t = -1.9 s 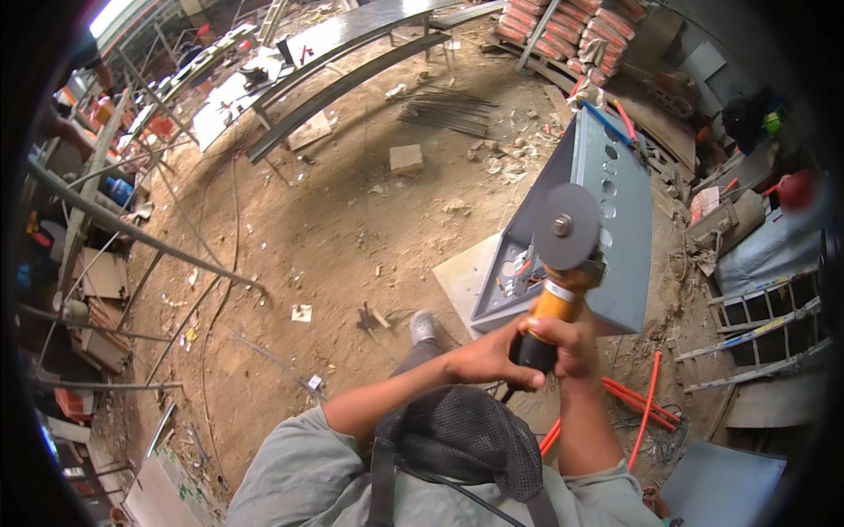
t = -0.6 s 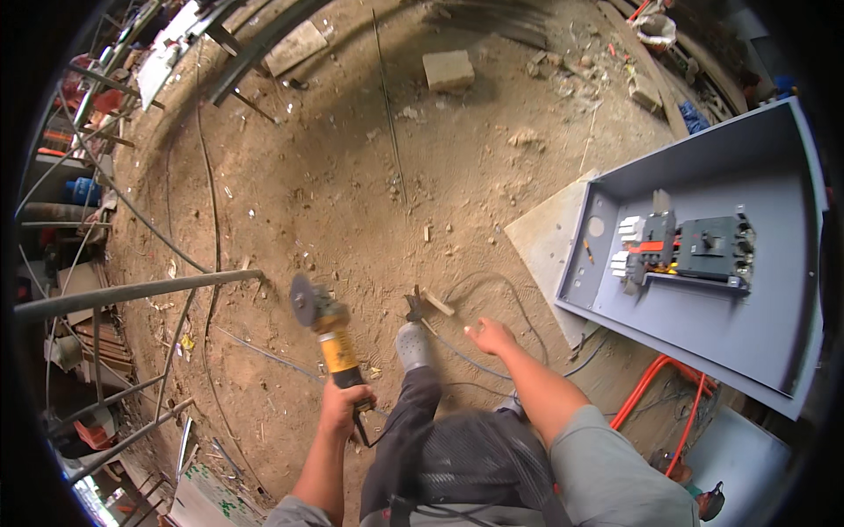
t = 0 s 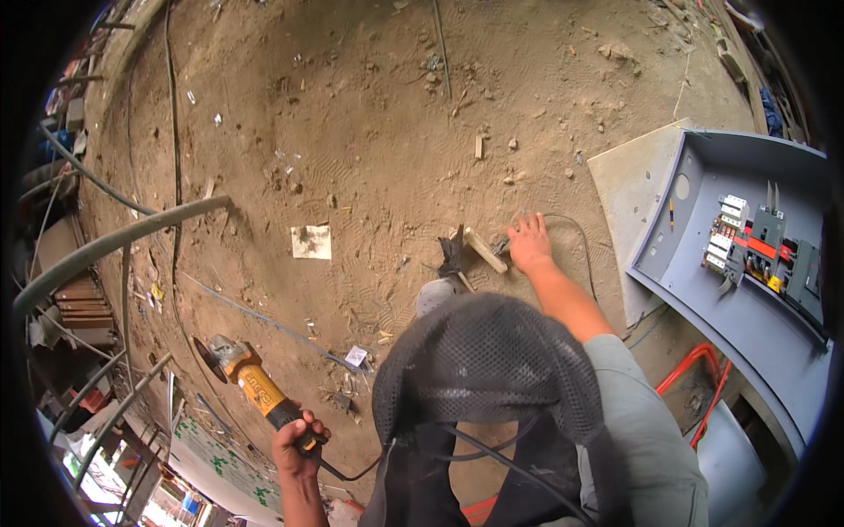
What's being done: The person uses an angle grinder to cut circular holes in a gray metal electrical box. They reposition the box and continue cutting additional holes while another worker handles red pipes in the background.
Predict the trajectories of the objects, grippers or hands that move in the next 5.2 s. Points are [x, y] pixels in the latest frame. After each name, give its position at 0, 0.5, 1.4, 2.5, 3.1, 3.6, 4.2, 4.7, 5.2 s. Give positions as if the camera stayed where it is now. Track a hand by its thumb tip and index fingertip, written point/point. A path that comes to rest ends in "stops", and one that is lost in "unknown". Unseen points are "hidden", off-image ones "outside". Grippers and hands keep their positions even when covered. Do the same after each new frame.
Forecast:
yellow and black angle grinder: [255, 381] [265, 374] [291, 332] outside [559, 408] [451, 312] [461, 300] [428, 269] [465, 245]
cream power strip: [485, 252] [464, 264] [596, 286] stops
left hand: [300, 424]/[296, 403] [311, 414]/[304, 394] [344, 384]/[329, 357] outside outside/[524, 498] [491, 402]/[468, 370] [498, 379]/[477, 358] [466, 349]/[449, 329] [504, 344]/[485, 322]
right hand: [515, 242]/[510, 227] [471, 282]/[474, 284] [592, 292]/[595, 300] [673, 464]/[650, 436] [622, 336]/[615, 336] [600, 302]/[602, 305] [605, 299]/[606, 305] [599, 295]/[600, 301] [587, 292]/[612, 280]

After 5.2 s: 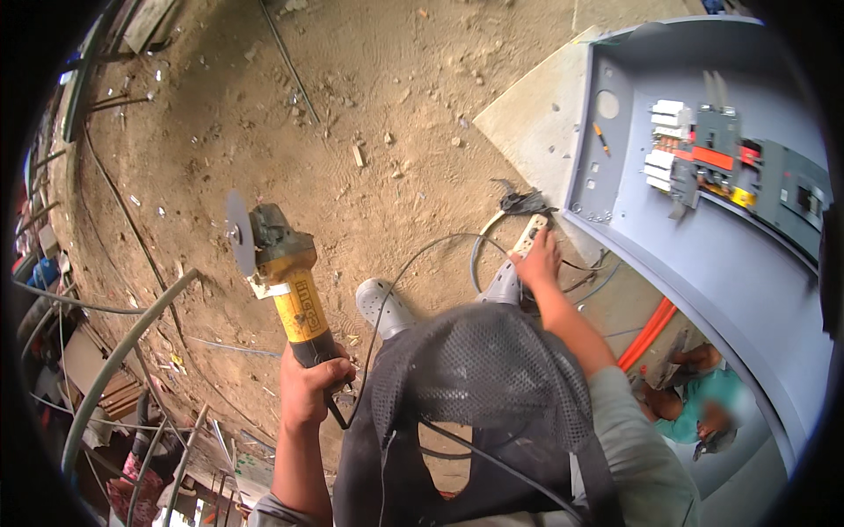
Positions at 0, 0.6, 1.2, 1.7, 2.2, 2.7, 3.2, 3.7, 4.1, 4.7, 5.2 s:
left hand: [345, 364]/[337, 346] outside unknown

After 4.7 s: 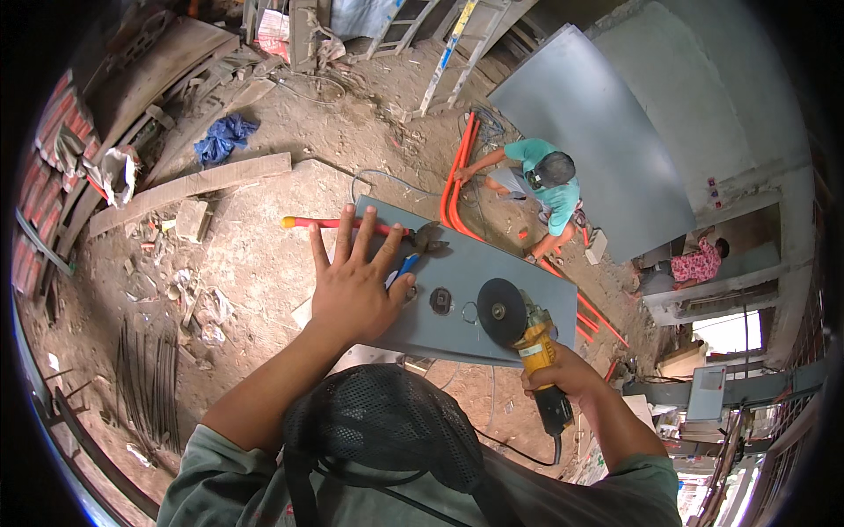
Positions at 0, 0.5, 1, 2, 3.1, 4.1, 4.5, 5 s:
yellow and black angle grinder: [535, 350] [535, 349] [534, 349] [539, 328] [538, 330] [546, 307] [546, 305] [549, 298]
right hand: [527, 383]/[519, 350] [526, 382]/[518, 350] [525, 383]/[521, 351] [538, 361]/[521, 331] [538, 362]/[525, 338] [554, 342]/[537, 319] [554, 338]/[538, 319] [561, 332]/[541, 309]

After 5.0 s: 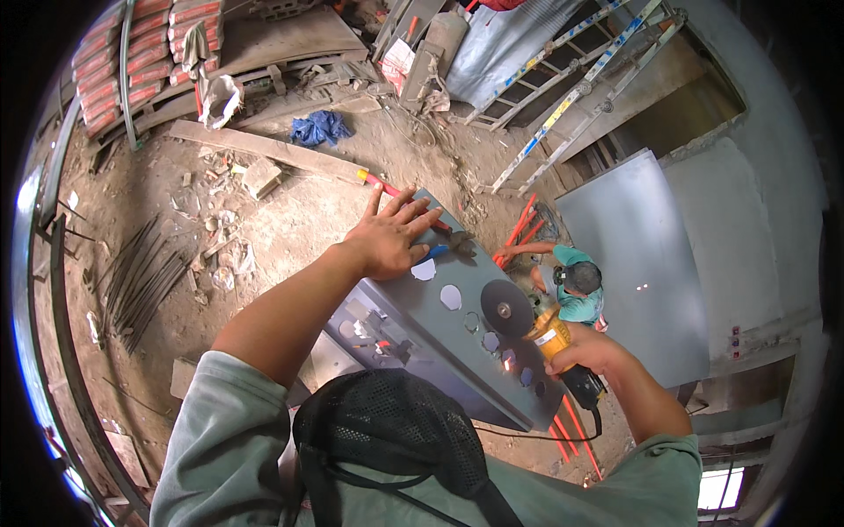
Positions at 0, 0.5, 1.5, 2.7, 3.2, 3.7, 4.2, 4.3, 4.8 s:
yellow and black angle grinder: [549, 335] [550, 321] [547, 314] [545, 312] [564, 326] [537, 394] [506, 411] [501, 410] [563, 398]
left hand: [424, 249]/[435, 207] [407, 247]/[433, 203] [419, 240]/[434, 197] [419, 240]/[433, 199] [426, 248]/[429, 204] [430, 269]/[436, 220] stops
right hand: [550, 369]/[538, 345] [556, 356]/[540, 329] [557, 348]/[540, 318] [555, 344]/[540, 317] [560, 364]/[552, 333] [517, 423]/[522, 395] [486, 433]/[490, 415] [481, 430]/[486, 413] [552, 430]/[573, 390]

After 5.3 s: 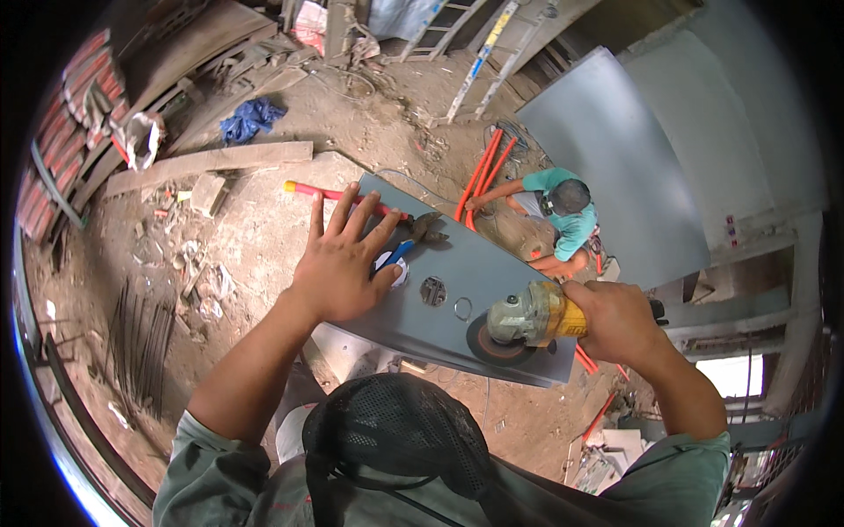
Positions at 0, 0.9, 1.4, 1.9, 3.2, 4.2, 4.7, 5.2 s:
yellow and black angle grinder: [559, 316] [548, 300] [547, 298] [554, 306] [541, 315] [532, 349] [527, 354] [525, 354]
left hand: [395, 269]/[393, 210] [400, 266]/[393, 205] [404, 265]/[395, 206] [393, 254]/[393, 204] [381, 252]/[390, 194] [393, 255]/[387, 208] unknown
right hand: [589, 332]/[573, 300] [579, 309]/[559, 280] [581, 311]/[558, 277] [562, 347]/[546, 297] [547, 352]/[535, 306] [522, 391]/[523, 355] [512, 395]/[517, 358] [511, 393]/[516, 356]

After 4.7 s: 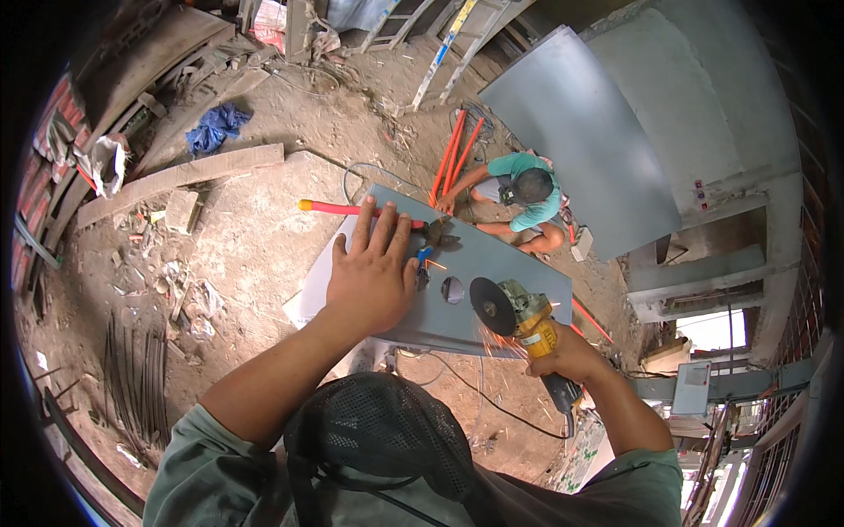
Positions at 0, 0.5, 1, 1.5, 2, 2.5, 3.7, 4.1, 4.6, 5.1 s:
yellow and black angle grinder: [535, 335] [534, 335] [530, 337] [535, 342] [573, 338] [559, 348] [530, 327] [525, 331] [515, 332] [523, 340]
right hand: [528, 373]/[526, 339] [527, 371]/[526, 338] [517, 375]/[516, 341] [519, 377]/[522, 345] [555, 370]/[558, 338] [545, 375]/[542, 348] [519, 361]/[516, 326] [514, 364]/[511, 330] [500, 363]/[499, 328] [501, 376]/[502, 338]

